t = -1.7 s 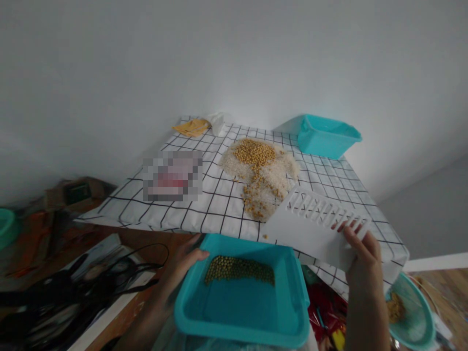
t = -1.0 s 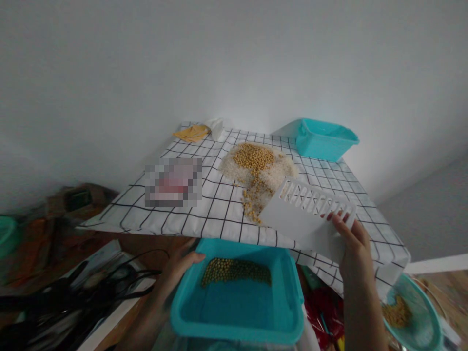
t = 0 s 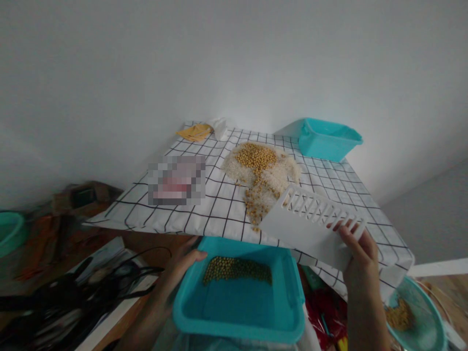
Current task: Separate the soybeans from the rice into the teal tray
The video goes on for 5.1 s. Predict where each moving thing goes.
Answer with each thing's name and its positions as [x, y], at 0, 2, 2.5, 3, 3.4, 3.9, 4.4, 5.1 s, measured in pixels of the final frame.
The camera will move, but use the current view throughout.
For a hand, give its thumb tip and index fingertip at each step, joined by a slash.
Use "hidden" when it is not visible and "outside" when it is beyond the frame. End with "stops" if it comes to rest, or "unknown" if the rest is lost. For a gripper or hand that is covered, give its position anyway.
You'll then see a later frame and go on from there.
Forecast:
white slotted plastic scraper: [312, 226] [308, 224] [300, 225] [308, 220] [303, 221] [300, 231] [311, 213] [295, 211]
teal tray with soybeans: [240, 291] hidden [237, 279] [234, 277] [233, 280] [239, 286] stops
right hand: [339, 227]/[337, 227] [332, 221]/[329, 219] [323, 221]/[321, 221] [328, 224]/[327, 216] [324, 219]/[323, 220] [326, 227]/[324, 227] [336, 216]/[334, 219] [319, 215]/[315, 216]

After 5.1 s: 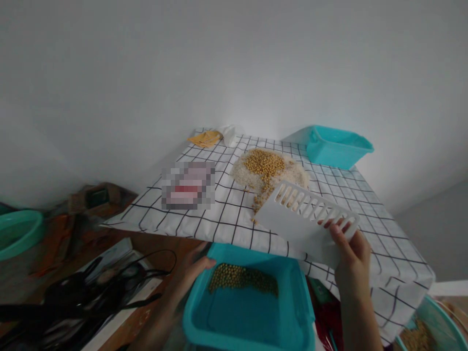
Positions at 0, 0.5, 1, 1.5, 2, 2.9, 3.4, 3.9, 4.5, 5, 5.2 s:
white slotted plastic scraper: [306, 220] [297, 218] [304, 218] [292, 220] [312, 225] [322, 221] [334, 225] [337, 250] [329, 221] [319, 220] [319, 222]
right hand: [332, 226]/[327, 226] [321, 221]/[317, 223] [327, 219]/[323, 221] [316, 223]/[311, 225] [339, 227]/[334, 228] [348, 224]/[343, 225] [365, 232]/[363, 235] [371, 250]/[368, 253] [356, 225]/[354, 229] [345, 225]/[341, 225] [345, 226]/[341, 227]

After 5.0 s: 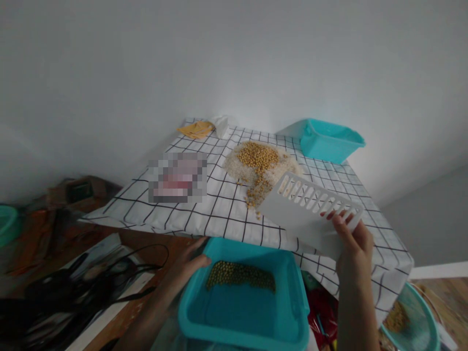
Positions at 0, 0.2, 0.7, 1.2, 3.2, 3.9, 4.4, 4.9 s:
white slotted plastic scraper: [310, 213] [310, 214] [305, 215] [302, 225] [315, 213] [325, 224] stops
right hand: [335, 216]/[331, 217] [335, 218]/[331, 219] [331, 220]/[328, 221] [331, 227]/[326, 227] [343, 220]/[338, 223] [354, 233]/[350, 236] [353, 235]/[349, 236] [351, 236]/[349, 241]

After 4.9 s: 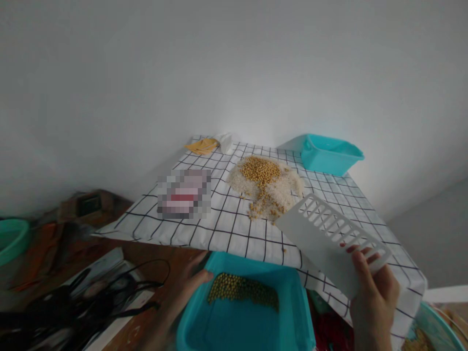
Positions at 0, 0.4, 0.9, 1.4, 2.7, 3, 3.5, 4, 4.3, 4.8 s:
white slotted plastic scraper: [331, 242] [330, 244] [324, 243] [319, 235] [298, 224] [296, 223] [292, 221] [295, 221] [292, 223] [288, 226]
right hand: [355, 252]/[354, 257] [353, 253]/[352, 258] [350, 253]/[347, 256] [346, 242]/[342, 242] [322, 226]/[317, 227] [318, 226]/[314, 227] [314, 225]/[311, 227] [317, 226]/[312, 227] [313, 227]/[309, 229] [311, 228]/[305, 231]

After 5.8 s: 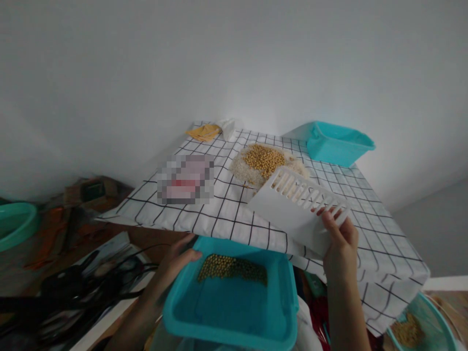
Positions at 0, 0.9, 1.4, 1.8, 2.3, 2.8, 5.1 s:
white slotted plastic scraper: [298, 208] [312, 205] [302, 205] [294, 203] [289, 206] [282, 214] [322, 211]
right hand: [324, 214]/[318, 213] [336, 211]/[330, 212] [326, 210]/[319, 210] [317, 208]/[310, 207] [312, 209]/[306, 208] [307, 219]/[302, 222] [347, 219]/[342, 221]

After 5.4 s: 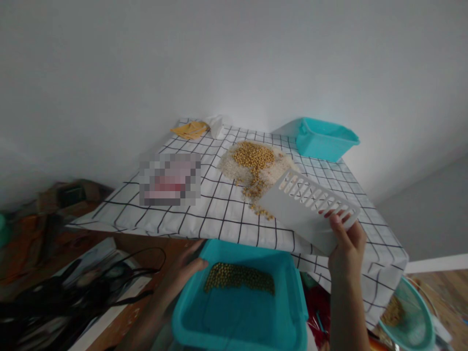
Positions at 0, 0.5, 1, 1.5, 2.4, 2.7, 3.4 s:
white slotted plastic scraper: [309, 209] [306, 211] [305, 213] [305, 215] [304, 219] stops
right hand: [333, 216]/[328, 216] [331, 217]/[327, 218] [331, 220]/[327, 222] [331, 221]/[327, 222] [330, 226]/[326, 226] [330, 227]/[326, 228] [328, 228]/[324, 230]

